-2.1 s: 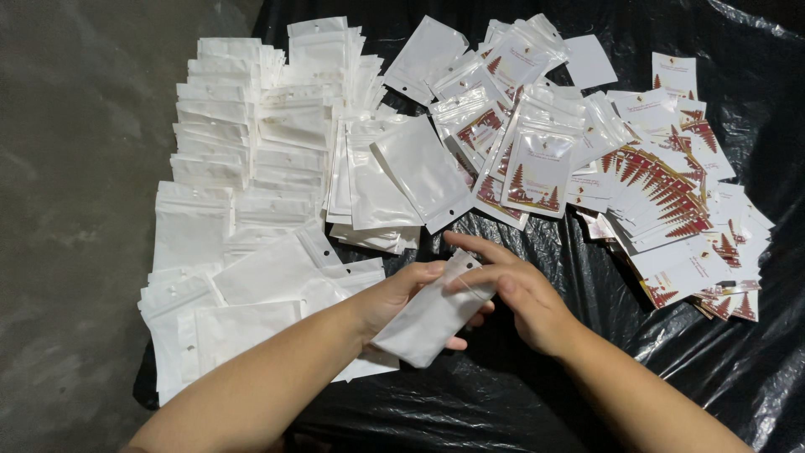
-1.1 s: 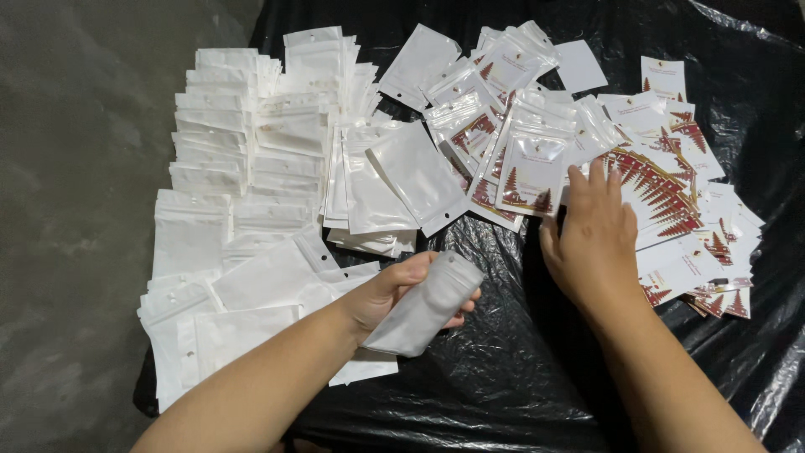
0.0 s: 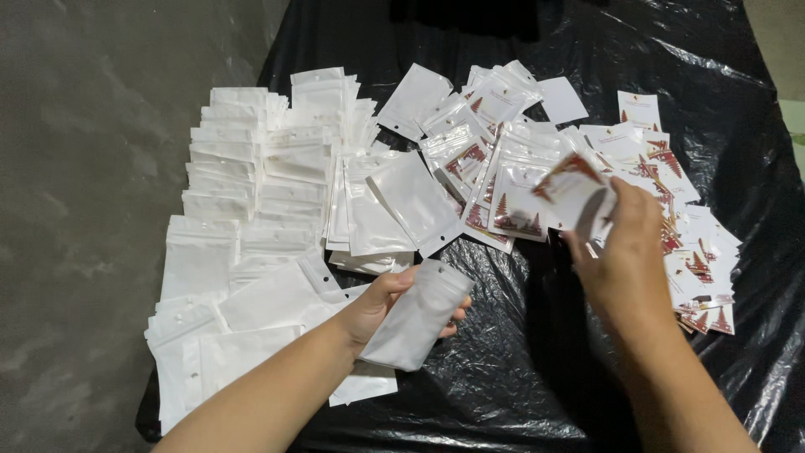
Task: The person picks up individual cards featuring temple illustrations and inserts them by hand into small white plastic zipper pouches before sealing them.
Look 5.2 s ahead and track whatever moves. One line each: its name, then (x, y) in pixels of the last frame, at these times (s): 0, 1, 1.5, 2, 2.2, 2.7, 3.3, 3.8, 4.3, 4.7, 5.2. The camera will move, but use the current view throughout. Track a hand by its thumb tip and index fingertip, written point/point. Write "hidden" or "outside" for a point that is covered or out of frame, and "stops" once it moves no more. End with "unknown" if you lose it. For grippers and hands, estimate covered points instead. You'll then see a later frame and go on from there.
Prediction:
white zipper pouch: (418, 316) (405, 315) (398, 321) (400, 327) (403, 325) (407, 326) (408, 331) (410, 335) (406, 338) (405, 341) (405, 330)
temple illustration card: (575, 193) (471, 261) (475, 284) (470, 294) (472, 294) (477, 294) (484, 297) (482, 302) (472, 306) (470, 300) (454, 275)
left hand: (415, 278)/(456, 279) (409, 267)/(452, 286) (418, 272)/(455, 300) (430, 278)/(459, 310) (431, 279)/(456, 308) (435, 283)/(457, 310) (432, 292)/(462, 310) (435, 292)/(463, 295) (432, 289)/(469, 314) (426, 287)/(467, 323) (407, 281)/(459, 298)
right hand: (568, 242)/(614, 179) (483, 283)/(493, 237) (496, 301)/(489, 257) (494, 303)/(481, 267) (496, 302)/(480, 266) (501, 304)/(485, 269) (509, 307)/(481, 273) (509, 309)/(482, 280) (498, 314)/(472, 281) (494, 319)/(477, 262) (499, 265)/(489, 233)

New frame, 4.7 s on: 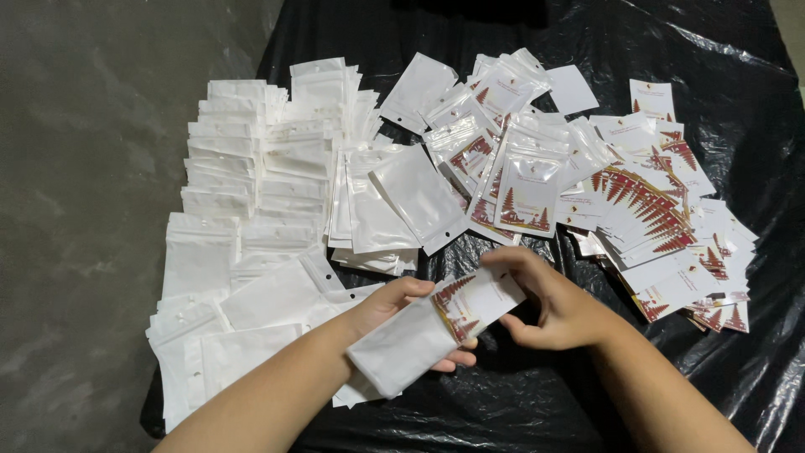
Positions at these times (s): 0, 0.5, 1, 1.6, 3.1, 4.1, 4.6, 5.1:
white zipper pouch: (410, 341) (410, 331) (410, 334) (411, 343) (434, 338) (433, 340) (420, 344) (417, 341)
temple illustration card: (478, 302) (462, 276) (463, 281) (471, 307) (471, 310) (466, 321) (456, 320) (457, 320)
left hand: (431, 287)/(474, 323) (412, 281)/(466, 299) (420, 285)/(467, 304) (429, 292)/(476, 325) (442, 287)/(443, 292) (439, 293)/(436, 293) (438, 278)/(484, 325) (443, 287)/(483, 316)
right hand: (502, 320)/(484, 262) (507, 265)/(497, 231) (498, 273)/(492, 245) (496, 286)/(489, 281) (490, 280)/(488, 278) (483, 292)/(483, 287) stops

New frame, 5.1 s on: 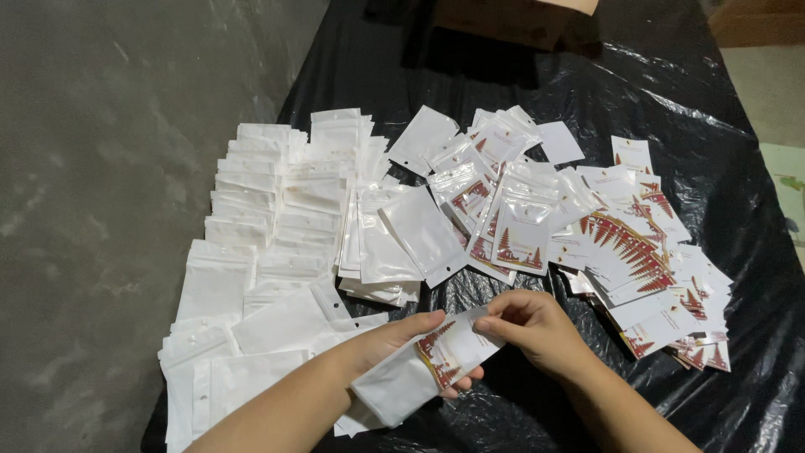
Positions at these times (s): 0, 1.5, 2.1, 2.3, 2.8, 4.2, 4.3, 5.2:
white zipper pouch: (420, 367) (426, 376) (429, 381) (429, 376) (425, 372) (434, 368) (434, 359) (458, 334)
temple illustration card: (458, 349) (448, 365) (445, 374) (445, 371) (437, 367) (423, 381) (422, 373) (459, 345)
left hand: (446, 315)/(483, 344) (454, 321)/(484, 353) (459, 330)/(485, 356) (457, 326)/(486, 353) (455, 311)/(480, 353) (448, 315)/(468, 319) (442, 303)/(471, 312) (447, 309)/(436, 290)
right hand: (479, 324)/(482, 323) (456, 355)/(448, 349) (453, 367)/(455, 363) (456, 363)/(456, 359) (457, 351)/(460, 349) (478, 323)/(467, 330) (487, 321)/(468, 320) (470, 307)/(466, 309)

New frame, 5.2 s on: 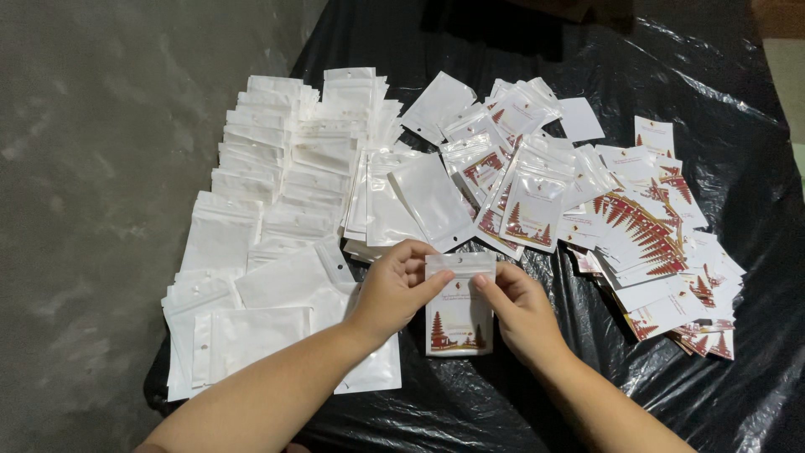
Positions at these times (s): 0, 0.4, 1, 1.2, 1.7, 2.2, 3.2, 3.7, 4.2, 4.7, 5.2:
white zipper pouch: (459, 305) (460, 315) (464, 314) (465, 315) (467, 314) (459, 298) (526, 180) stops
temple illustration card: (459, 316) (460, 326) (464, 325) (465, 326) (467, 326) (459, 310) (528, 189) stops
white zipper pouch: (253, 342) (253, 342) (253, 342) (253, 342) (253, 342) (253, 342) (253, 342) (253, 342) (253, 342) (250, 355) (388, 322)
left hand: (451, 276)/(441, 258) (460, 287)/(448, 268) (461, 290)/(458, 276) (463, 287)/(462, 286) (446, 283)/(447, 303) (438, 259)/(424, 300) outside unknown
right hand: (474, 277)/(470, 279) (465, 285)/(462, 283) (467, 286)/(466, 280) (466, 286)/(467, 281) (488, 273)/(472, 282) (487, 277)/(467, 263) (551, 233)/(588, 204) (536, 235)/(550, 213) (484, 284)/(477, 268) (475, 304)/(461, 296) (455, 384)/(473, 318)

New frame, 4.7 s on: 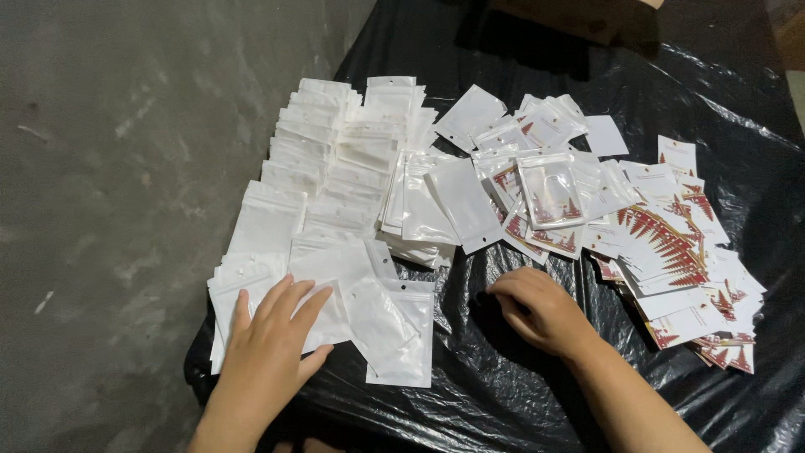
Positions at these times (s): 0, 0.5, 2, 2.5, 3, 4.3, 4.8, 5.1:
white zipper pouch: (294, 330) (442, 295) (484, 335) (481, 349) (474, 336) (483, 309) (484, 311) (489, 310)
left hand: (329, 349)/(327, 291) (393, 284)/(433, 236) (476, 319)/(472, 298) (468, 301)/(480, 305) (470, 298)/(481, 293) (485, 274)/(495, 277) (472, 266)/(504, 283) (480, 271)/(504, 275)
right hand: (502, 299)/(489, 291) (482, 372)/(505, 307) (508, 293)/(517, 261) (495, 313)/(504, 292) (494, 303)/(501, 300) (508, 282)/(515, 280) (520, 282)/(521, 276) (511, 277)/(515, 272)

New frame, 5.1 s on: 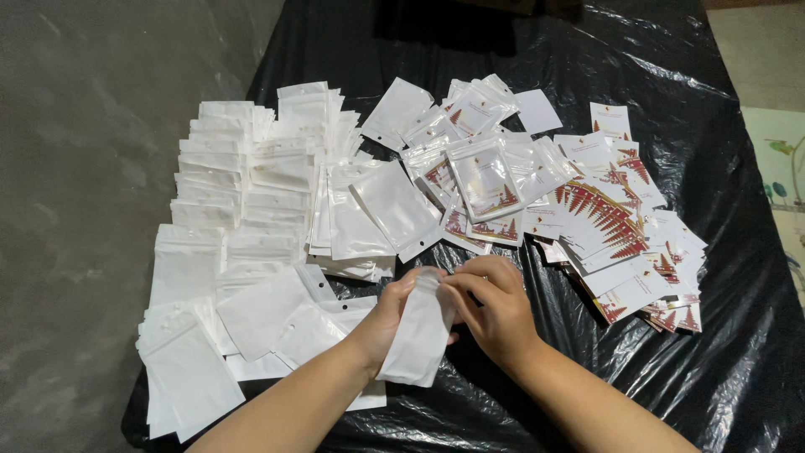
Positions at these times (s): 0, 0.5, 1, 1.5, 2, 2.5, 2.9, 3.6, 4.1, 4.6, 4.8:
white zipper pouch: (418, 330) (428, 333) (418, 336) (404, 322) (413, 339) (419, 349) (420, 329) (426, 331) (427, 331) (414, 315) (406, 312)
temple illustration card: (545, 219) (545, 219) (545, 219) (545, 219) (545, 219) (545, 219) (545, 219) (552, 226) (565, 214) (489, 214) (479, 218)
left hand: (414, 283)/(442, 280) (416, 281)/(444, 284) (425, 288)/(439, 277) (420, 290)/(422, 280) (434, 296)/(445, 296) (447, 306)/(461, 300) (427, 283)/(450, 282) (426, 292)/(452, 290) (427, 292)/(455, 292) (395, 272)/(452, 273) (387, 267)/(436, 267)
right hand: (444, 285)/(448, 280) (451, 285)/(451, 277) (454, 288)/(451, 292) (451, 298)/(454, 307) (442, 332)/(427, 328) (453, 330)/(439, 353) (473, 268)/(464, 263) (530, 257)/(557, 246) (572, 251)/(609, 204) (509, 260)/(556, 164) (490, 263)/(514, 201)

